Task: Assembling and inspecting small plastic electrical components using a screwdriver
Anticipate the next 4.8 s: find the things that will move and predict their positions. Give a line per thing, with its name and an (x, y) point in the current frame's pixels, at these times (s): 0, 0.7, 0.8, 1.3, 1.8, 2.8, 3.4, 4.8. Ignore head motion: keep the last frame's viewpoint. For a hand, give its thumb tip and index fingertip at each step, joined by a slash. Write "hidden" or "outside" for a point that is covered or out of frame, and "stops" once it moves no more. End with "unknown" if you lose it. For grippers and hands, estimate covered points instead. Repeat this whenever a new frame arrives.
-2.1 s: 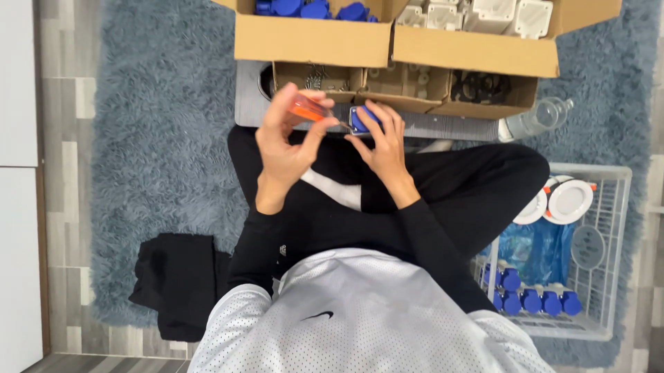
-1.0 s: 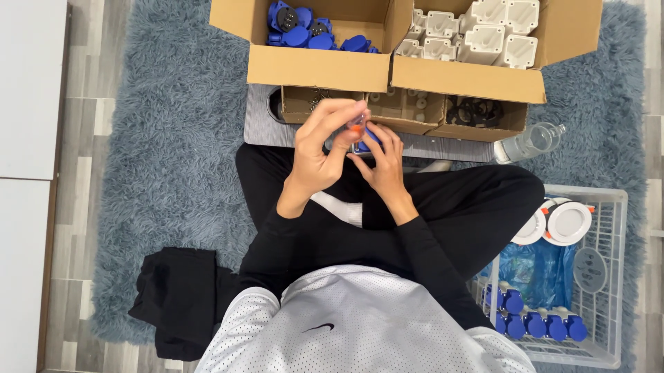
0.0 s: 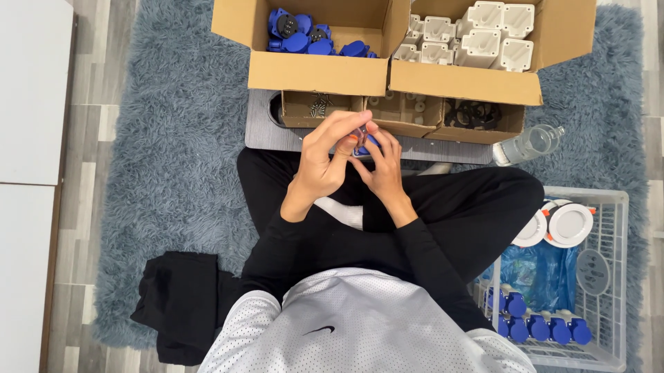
left hand: (354, 139)/(369, 115) (373, 150)/(372, 117) (370, 147)/(371, 116) (371, 148)/(374, 119) (372, 148)/(372, 117) (368, 145)/(375, 117) (369, 144)/(382, 119) (374, 149)/(382, 125)

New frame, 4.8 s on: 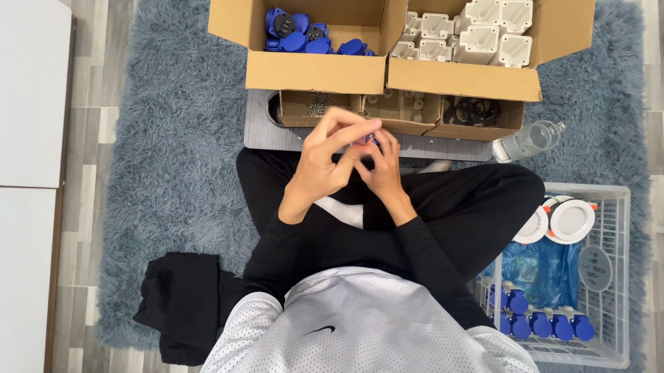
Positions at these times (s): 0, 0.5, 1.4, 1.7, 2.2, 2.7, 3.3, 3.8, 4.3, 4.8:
orange-handled screwdriver: (364, 140) (364, 139) (350, 353) (403, 354) (415, 372) (376, 352) (373, 255) (372, 253) (372, 260) (361, 256)
left hand: (371, 147)/(379, 122) (372, 149)/(378, 113) (365, 349)/(412, 345) (323, 228)/(347, 231) (252, 213)/(263, 216) (312, 294)/(314, 296) outside/(325, 363) (361, 363)/(324, 350) outside outside

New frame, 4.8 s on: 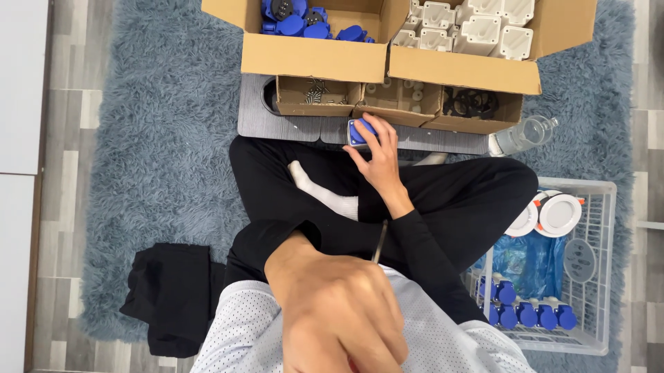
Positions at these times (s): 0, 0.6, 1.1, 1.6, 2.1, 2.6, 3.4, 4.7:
orange-handled screwdriver: (378, 252) (371, 307) (393, 257) (363, 255) stops
assembled blue and white socket: (361, 132) (362, 130) (374, 139) (394, 183) (370, 192) (365, 190) (372, 190) (371, 191)
left hand: outside (401, 354)/(454, 309) (393, 262)/(396, 250) (362, 192)/(376, 197) (362, 189)/(367, 175) (359, 193)/(362, 173) (370, 209)/(368, 174) (352, 185)/(364, 174)
right hand: (344, 145)/(355, 121) (345, 143)/(371, 115) (359, 150)/(385, 118) (387, 197)/(404, 161) (371, 210)/(381, 171) (371, 207)/(379, 173) (377, 202)/(381, 171) (370, 207)/(376, 177)

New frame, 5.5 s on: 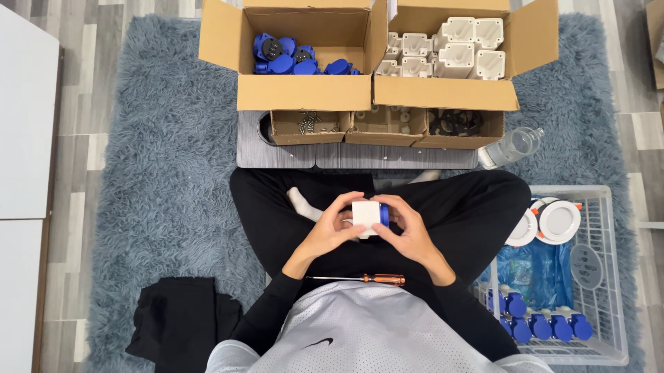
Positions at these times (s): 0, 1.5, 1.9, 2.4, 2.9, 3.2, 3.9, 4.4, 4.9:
assembled blue and white socket: (369, 216) (371, 217) (400, 213) (626, 240) (546, 285) (532, 290) stops
left hand: (367, 233)/(363, 196) (371, 236)/(368, 201) (378, 238)/(375, 202) (386, 227)/(387, 209) (376, 227)/(376, 213) (366, 226)/(364, 210) (347, 157)/(346, 141) (344, 75)/(330, 47) (353, 73)/(346, 62)
right hand: (373, 226)/(375, 198) (371, 230)/(376, 199) (392, 235)/(401, 206) (605, 256)/(631, 249) (521, 279)/(536, 274) (506, 259)/(524, 270) (530, 209)/(537, 213) (491, 170)/(491, 172) (488, 168)/(493, 173)

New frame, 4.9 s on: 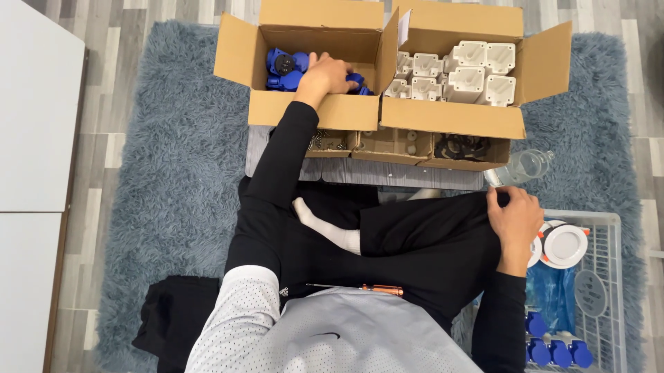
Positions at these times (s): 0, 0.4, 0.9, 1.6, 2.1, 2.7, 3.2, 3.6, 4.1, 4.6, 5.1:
blue socket cover with black terminal core: (353, 81) (353, 62) (343, 133) (363, 183) (369, 178) (368, 175) (370, 175) (367, 171) stops
black rubber gasket: hidden hidden hidden hidden hidden (457, 145) (435, 163) (397, 176) (383, 186) (378, 188) (376, 183)
left hand: (359, 83)/(353, 71) (360, 66)/(361, 45) (336, 133)/(352, 114) (367, 201)/(356, 181) (372, 198)/(366, 186) (374, 193)/(365, 187) (376, 191)/(363, 186) (377, 191)/(370, 172) (372, 185)/(376, 183) (366, 188)/(370, 187) (365, 187)/(368, 186)
right hand: (493, 188)/(498, 193) (494, 188)/(498, 191) (476, 157)/(470, 153) (446, 145)/(451, 154) (442, 139)/(452, 149) (462, 147)/(463, 135) (444, 166)/(446, 159) (410, 182)/(410, 177) (394, 187)/(393, 182) (385, 194)/(385, 190) (384, 191)/(384, 189)

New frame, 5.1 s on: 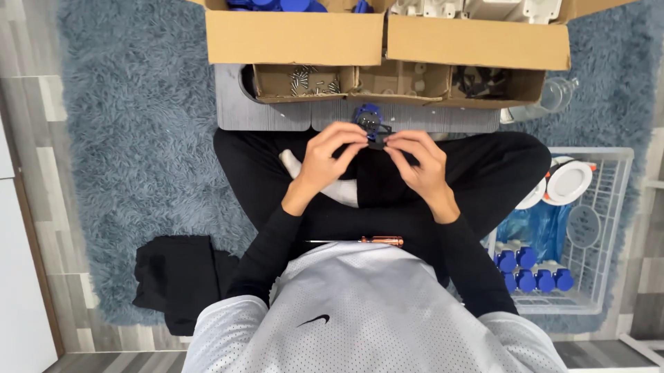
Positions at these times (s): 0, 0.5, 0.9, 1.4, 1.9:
black rubber gasket: (378, 136) (376, 123) (380, 124) (371, 118) (371, 117)
left hand: (364, 140)/(368, 140) (361, 126)/(366, 123) (358, 134)/(365, 134) (356, 124)/(362, 125) (353, 124)/(362, 125)
right hand: (386, 144)/(387, 142) (385, 129)/(385, 128) (393, 125)/(396, 117) (374, 135)/(381, 126) (378, 133)/(378, 130)

